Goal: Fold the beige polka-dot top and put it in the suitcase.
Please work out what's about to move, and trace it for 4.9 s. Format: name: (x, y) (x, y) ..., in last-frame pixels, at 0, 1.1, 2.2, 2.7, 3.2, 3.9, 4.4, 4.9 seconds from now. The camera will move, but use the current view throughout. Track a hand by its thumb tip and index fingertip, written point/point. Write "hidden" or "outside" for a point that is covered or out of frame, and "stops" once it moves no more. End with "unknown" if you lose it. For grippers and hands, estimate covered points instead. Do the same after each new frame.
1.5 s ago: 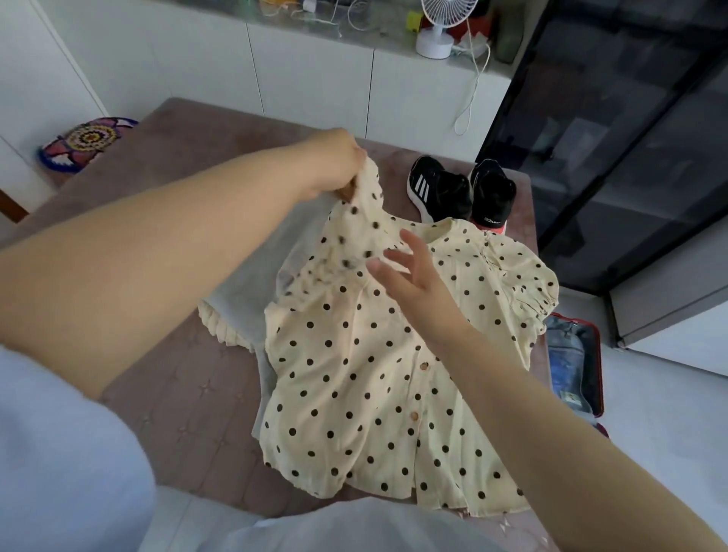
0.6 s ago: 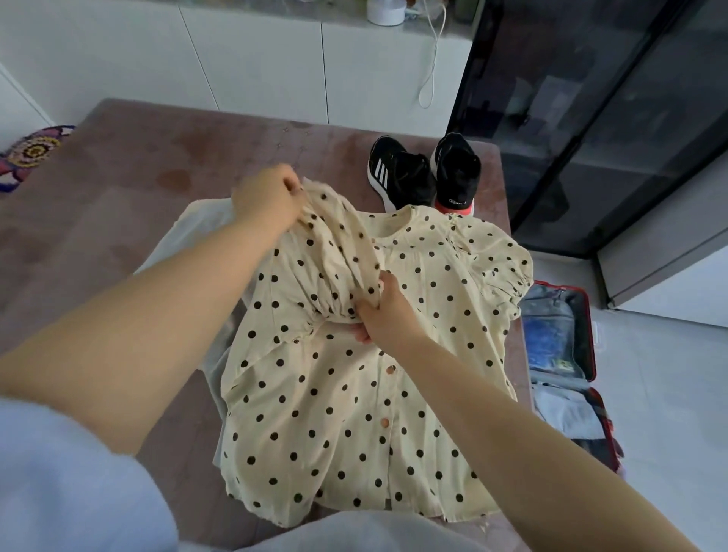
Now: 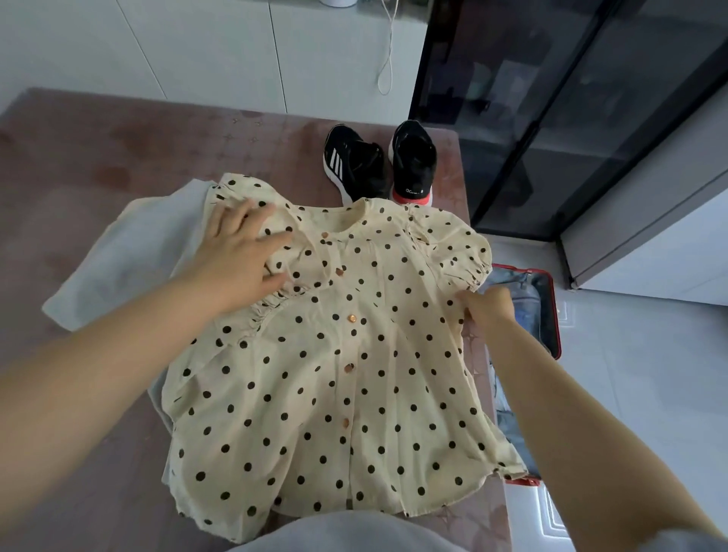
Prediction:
beige polka-dot top: (341, 359) (345, 363) (349, 398) (348, 410) (348, 423) (332, 383) (331, 383) (329, 406)
left hand: (287, 270)/(294, 229) (271, 180)/(227, 160) (231, 350)/(257, 348) (233, 494)/(254, 451) (212, 502)/(246, 483) (199, 301)/(195, 307) (281, 467)/(306, 378) (356, 442)/(345, 369)
right hand: (461, 298)/(472, 299) (417, 230)/(411, 240) (492, 372)/(468, 365) (470, 435)/(451, 424) (484, 456)/(472, 461) (471, 317)/(475, 318) (454, 385)/(467, 385) (443, 399)/(442, 320)

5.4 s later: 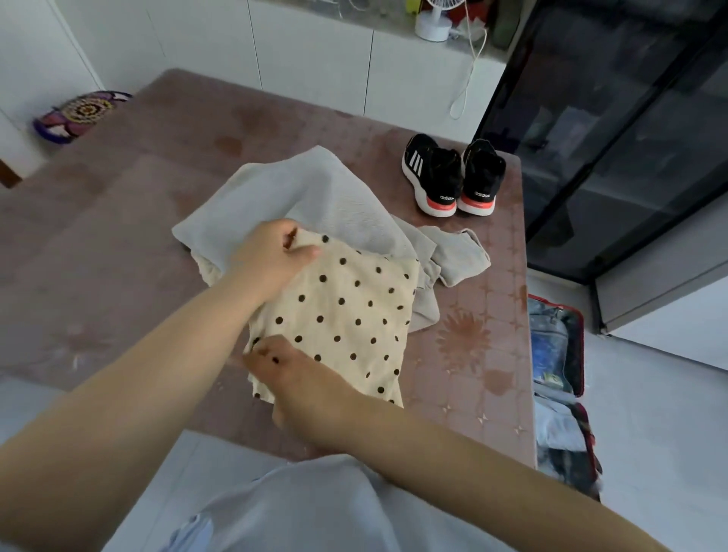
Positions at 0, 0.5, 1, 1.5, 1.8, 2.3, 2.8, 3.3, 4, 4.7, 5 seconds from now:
beige polka-dot top: (339, 316) (318, 329) (410, 349) (457, 374) (453, 372) (454, 366) (445, 352) (464, 348) (456, 362) (622, 450) (604, 465)
left hand: (320, 246)/(299, 252) (295, 251)/(277, 238) (391, 258)/(387, 239) (396, 426)/(424, 384) (377, 429)/(404, 367) (341, 416)/(376, 391) (393, 312)/(384, 322) (451, 344)/(443, 321) (405, 346)/(381, 355) (600, 415)/(595, 426) (562, 442)/(546, 448)
right hand: (286, 392)/(244, 351) (371, 286)/(390, 291) (482, 301)/(477, 308) (507, 491)/(474, 439) (528, 501)/(483, 439) (530, 413)/(519, 417) (527, 350)/(514, 363) (486, 360)/(483, 338) (498, 377)/(500, 383) (656, 494)/(644, 489) (648, 485)/(637, 484)

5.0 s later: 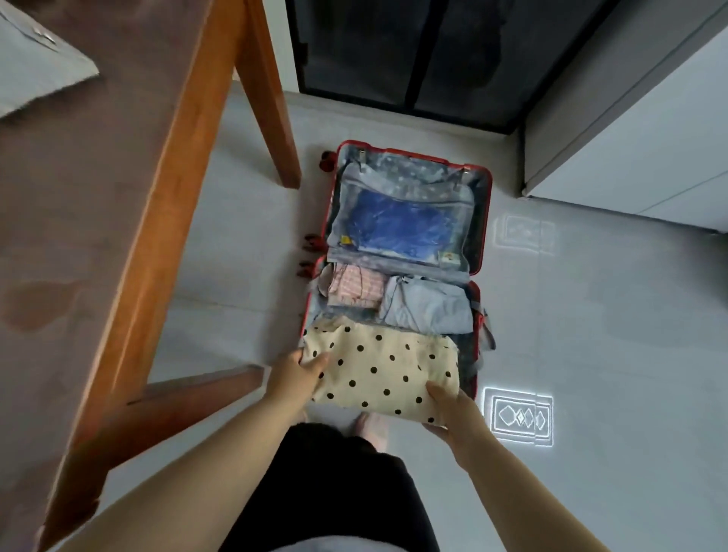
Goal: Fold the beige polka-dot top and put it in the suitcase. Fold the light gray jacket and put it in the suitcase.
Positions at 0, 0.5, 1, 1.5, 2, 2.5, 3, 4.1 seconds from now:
beige polka-dot top: (381, 370) (358, 325) (351, 325) (363, 344) (363, 344) (363, 344) (363, 344) hidden
light gray jacket: (34, 57) (34, 57) (34, 57) (34, 57) (34, 57) (34, 57) (34, 57) outside
left hand: (327, 351)/(320, 359) (326, 313)/(320, 318) (339, 336)/(342, 320) (349, 331)/(346, 311) (278, 326)/(273, 278) outside outside outside
right hand: (427, 386)/(428, 383) (383, 331)/(386, 332) (364, 345)/(360, 327) (372, 339)/(374, 316) (306, 314)/(314, 266) outside outside outside

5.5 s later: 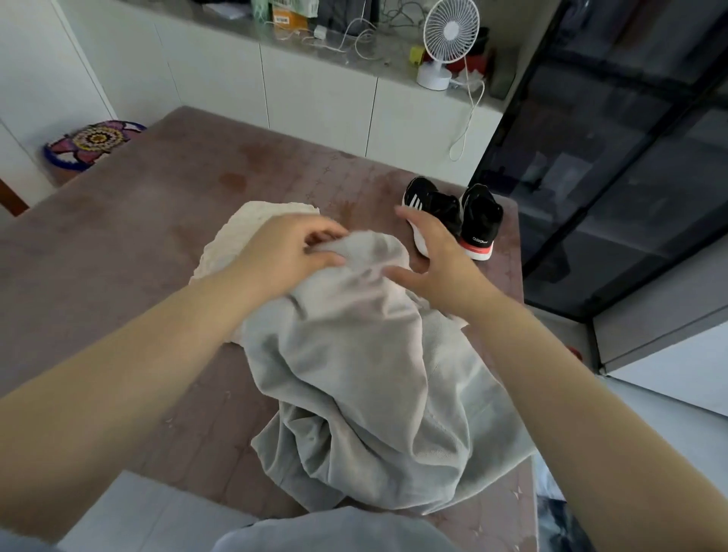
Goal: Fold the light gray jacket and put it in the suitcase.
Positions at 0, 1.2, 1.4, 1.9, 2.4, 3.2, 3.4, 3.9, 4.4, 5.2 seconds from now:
light gray jacket: (370, 370) (381, 372) (380, 298) (392, 239) (369, 348) (370, 365) (371, 364) (369, 382) (359, 335) (371, 374)
left hand: (349, 260)/(350, 236) (338, 313)/(337, 311) (367, 176)/(363, 166) (294, 139)/(321, 109) (212, 406)/(277, 379) (304, 251)/(302, 237) (309, 246)/(296, 248) (280, 274)/(255, 283) (293, 135)/(299, 140) (354, 321)/(327, 323)
right hand: (381, 270)/(391, 212) (442, 401)/(466, 352) (502, 335)/(524, 332) (562, 261)/(558, 235) (495, 503)/(460, 418) (372, 414)/(366, 417) (359, 404)/(364, 408) (334, 310)/(338, 279) (413, 311)/(415, 307) (395, 328)/(404, 270)

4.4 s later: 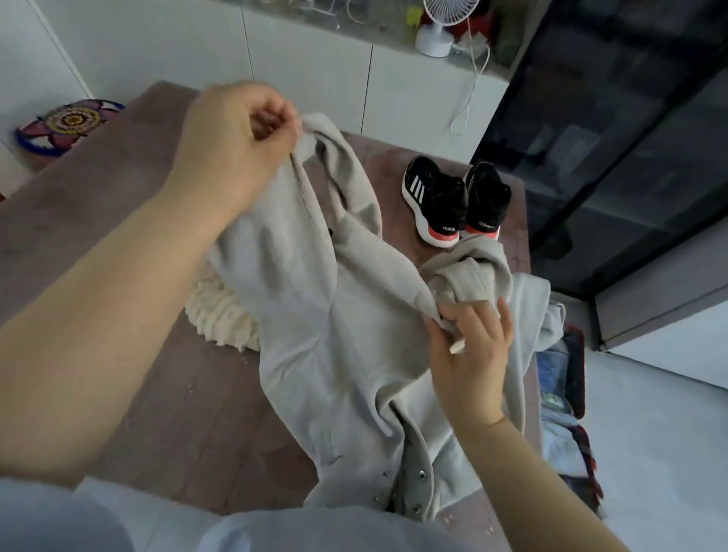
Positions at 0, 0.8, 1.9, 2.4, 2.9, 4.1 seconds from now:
light gray jacket: (370, 330) (379, 364) (385, 317) (377, 322) (389, 328) (385, 325)
left hand: (297, 117)/(304, 124) (366, 320)/(336, 322) (313, 171)/(313, 154) (327, 262)/(313, 212) (421, 331)/(422, 279) (484, 446)/(476, 370)
right hand: (432, 315)/(436, 313) (409, 327)/(419, 264) (490, 243)/(533, 212) (480, 315)/(489, 291) (538, 317)/(545, 286) (562, 427)/(567, 413)

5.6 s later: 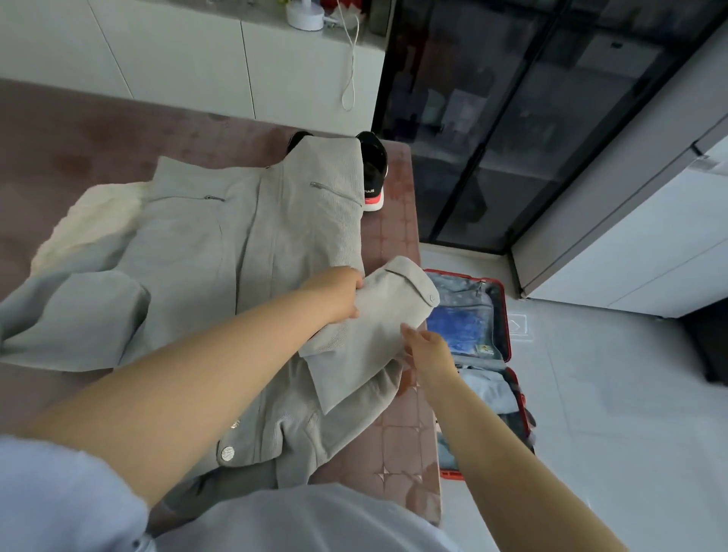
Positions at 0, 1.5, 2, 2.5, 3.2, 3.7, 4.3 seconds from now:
light gray jacket: (250, 313) (252, 321) (266, 316) (264, 324) (260, 323) (271, 318) (269, 311)
left hand: (360, 311)/(360, 285) (121, 335)/(130, 312) (204, 198)/(172, 219) (182, 373)/(164, 375) (205, 314)/(195, 316) (221, 300)/(190, 314) (241, 369)/(238, 344)
right hand: (400, 327)/(401, 342) (400, 318)/(388, 310) (451, 328)/(441, 303) (451, 365)/(441, 357) (463, 314)/(461, 313) (415, 298)/(420, 307) (394, 328)/(402, 304)

